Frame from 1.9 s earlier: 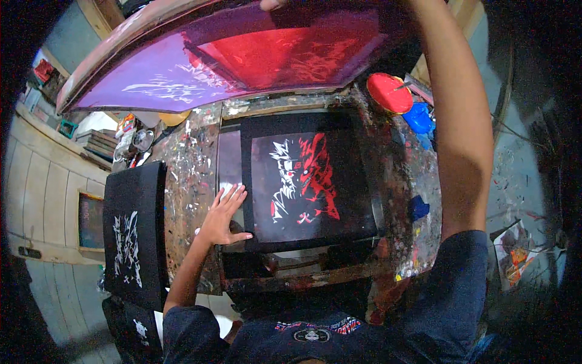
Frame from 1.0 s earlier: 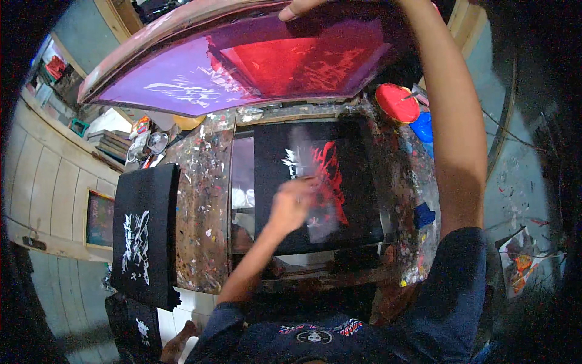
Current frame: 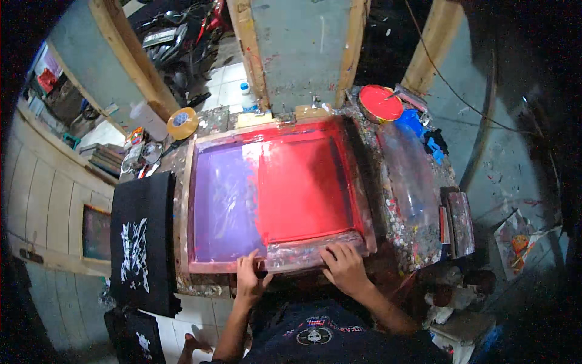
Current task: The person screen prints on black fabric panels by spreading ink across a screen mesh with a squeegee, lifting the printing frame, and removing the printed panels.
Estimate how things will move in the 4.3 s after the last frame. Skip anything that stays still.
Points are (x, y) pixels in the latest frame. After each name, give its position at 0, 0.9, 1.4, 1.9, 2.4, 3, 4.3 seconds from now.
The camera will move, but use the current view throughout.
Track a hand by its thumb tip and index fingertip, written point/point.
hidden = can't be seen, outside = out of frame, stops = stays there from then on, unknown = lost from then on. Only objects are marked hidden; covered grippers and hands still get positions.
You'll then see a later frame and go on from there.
wooden screen printing frame with purple and red mesh: (273, 196) (273, 193) (274, 196) (272, 197) (271, 198) (271, 194) (236, 94)
ink-stained wooden squeegee: (314, 252) (317, 249) (304, 142) (296, 131) (309, 232) (319, 241) (262, 27)
left hand: (273, 271)/(254, 247) (279, 269)/(258, 251) (279, 269)/(262, 256) (277, 273)/(262, 260) (280, 267)/(261, 254) (275, 261)/(251, 246) (269, 236)/(270, 229)
right hand: (325, 267)/(323, 251) (328, 245)/(327, 241) (305, 146)/(309, 137) (298, 137)/(303, 121) (322, 235)/(322, 223) (308, 264)/(315, 227) (290, 76)/(301, 8)

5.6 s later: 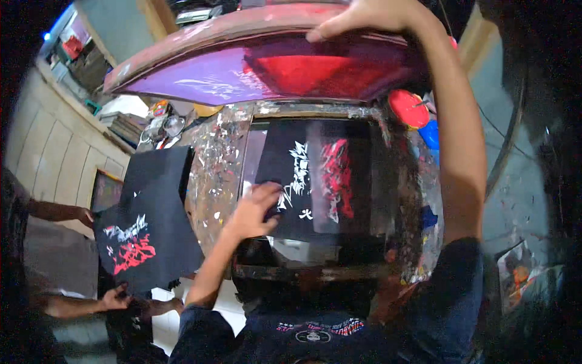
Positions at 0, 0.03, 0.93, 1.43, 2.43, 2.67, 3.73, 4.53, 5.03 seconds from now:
wooden screen printing frame with purple and red mesh: (273, 62) (271, 59) (288, 59) (287, 59) (287, 57) (288, 57) (288, 57) (284, 58) (294, 165)
transparent film with red design: (341, 179) (341, 179) (341, 179) (341, 179) (341, 179) (341, 179) (341, 179) (373, 167) (399, 173)
black printed fabric panel: (309, 182) (306, 183) (322, 182) (322, 182) (322, 182) (324, 181) (322, 181) (321, 179) hidden
left hand: (277, 219)/(282, 194) (273, 221)/(276, 193) (281, 232)/(271, 198) unknown
right hand: (322, 42)/outside (321, 39)/outside (318, 36)/outside (317, 35)/outside (319, 33)/outside (320, 31)/outside (315, 29)/outside (320, 34)/outside (314, 225)/(332, 184)

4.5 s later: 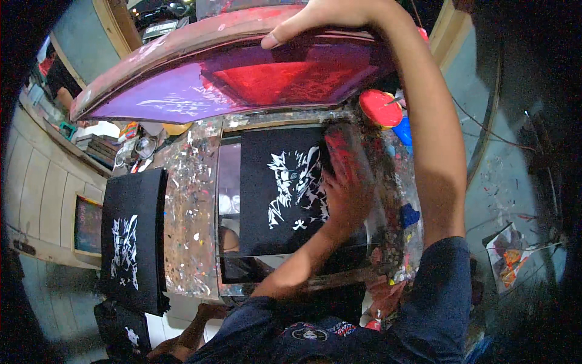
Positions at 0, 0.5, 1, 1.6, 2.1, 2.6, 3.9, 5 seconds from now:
wooden screen printing frame with purple and red mesh: (246, 73) (265, 184) (266, 200) (263, 200) (262, 197) (264, 197) (237, 116) hidden
ink-stained wooden squeegee: hidden (313, 227) (307, 248) (301, 237) (289, 129) (292, 187) (291, 64) hidden
transparent film with red design: (350, 173) (375, 173) stops
black printed fabric panel: (298, 189) hidden hidden hidden hidden hidden (297, 188) (129, 238)
left hand: (371, 186)/(361, 164) (247, 257)/(195, 220) (259, 274)/(237, 254) (260, 273)/(241, 259) (259, 275)/(242, 263) (259, 277)/(242, 264) (285, 248)/(287, 234) (140, 313)/(127, 300)
right hand: (280, 45)/outside (293, 241)/(306, 200) (312, 259)/(309, 244) (312, 239)/(306, 227) (287, 139)/(296, 120) (304, 192)/(304, 183) (291, 121)/(289, 41) unknown

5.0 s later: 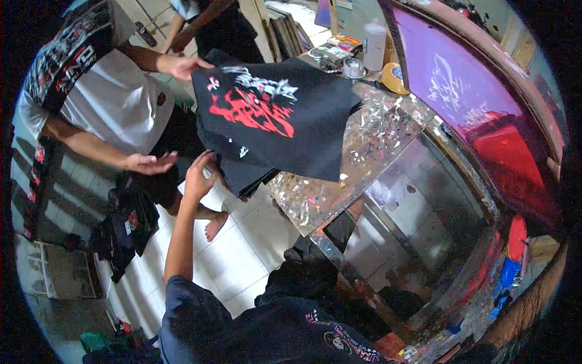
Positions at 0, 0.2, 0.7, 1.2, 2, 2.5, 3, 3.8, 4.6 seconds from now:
wooden screen printing frame with purple and red mesh: hidden hidden hidden (483, 119) (513, 142) (519, 146) (528, 155) (528, 153) (520, 135)
transparent film with red design: (477, 268) (477, 268) (477, 268) (477, 268) (477, 268) (477, 268) (477, 268) (480, 278) (435, 234)
black printed fabric panel: (279, 121) (279, 121) (277, 122) (283, 129) (422, 231) (434, 237) (421, 235) (454, 238) (454, 238)
left hand: (212, 172)/(213, 153) (216, 177)/(222, 163) (218, 173)/(236, 154) (285, 181)/(302, 161) (393, 297)/(415, 286) (400, 306)/(423, 288) (469, 212)/(467, 184) (453, 315)/(470, 305) (413, 218)/(430, 193)

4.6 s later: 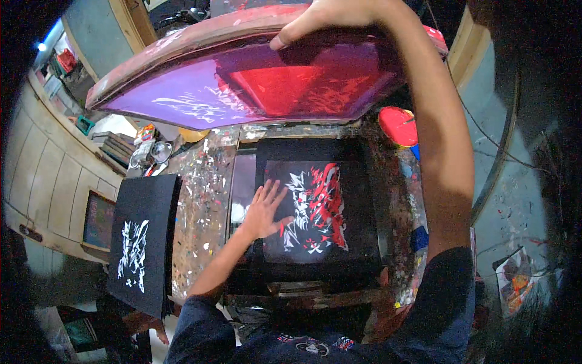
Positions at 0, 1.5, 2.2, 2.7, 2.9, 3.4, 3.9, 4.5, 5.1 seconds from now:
left hand: (291, 217)/(285, 186) (262, 236)/(259, 212) (261, 229)/(258, 205) (265, 243)/(258, 208) (264, 246)/(258, 212) (263, 246)/(257, 211) (264, 249)/(259, 213) (263, 248)/(258, 213) (262, 254)/(257, 213)

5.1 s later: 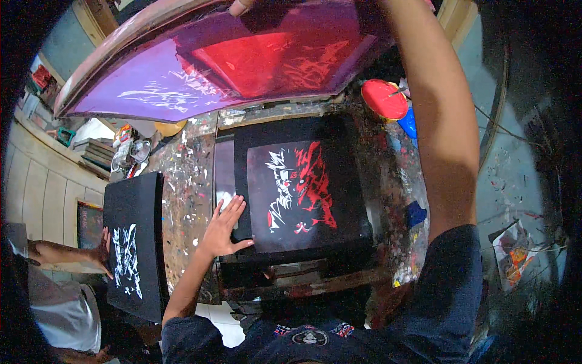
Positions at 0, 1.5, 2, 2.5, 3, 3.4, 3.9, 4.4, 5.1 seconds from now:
wooden screen printing frame with purple and red mesh: (235, 56) (234, 55) (236, 56) (225, 58) (247, 191) (263, 200) stops
ink-stained wooden squeegee: hidden hidden hidden hidden (307, 235) (305, 259) (305, 245) (293, 153) (290, 144)
transparent film with red design: (305, 194) (305, 194) (307, 193) (356, 168) (409, 183) stops
left hand: (253, 243)/(243, 202) (247, 227)/(247, 208) (247, 224)/(250, 207) (375, 174)/(375, 150) (253, 264)/(196, 226) (265, 279)/(244, 264) (272, 276)/(248, 261) (269, 276)/(248, 267) (266, 281)/(250, 267)
right hand: (250, 10)/outside (248, 7)/outside (249, 6)/outside (247, 8)/outside (288, 241)/(298, 209) (309, 272)/(309, 256) (319, 251)/(313, 235) (294, 162)/(302, 146) (293, 153)/(300, 135)

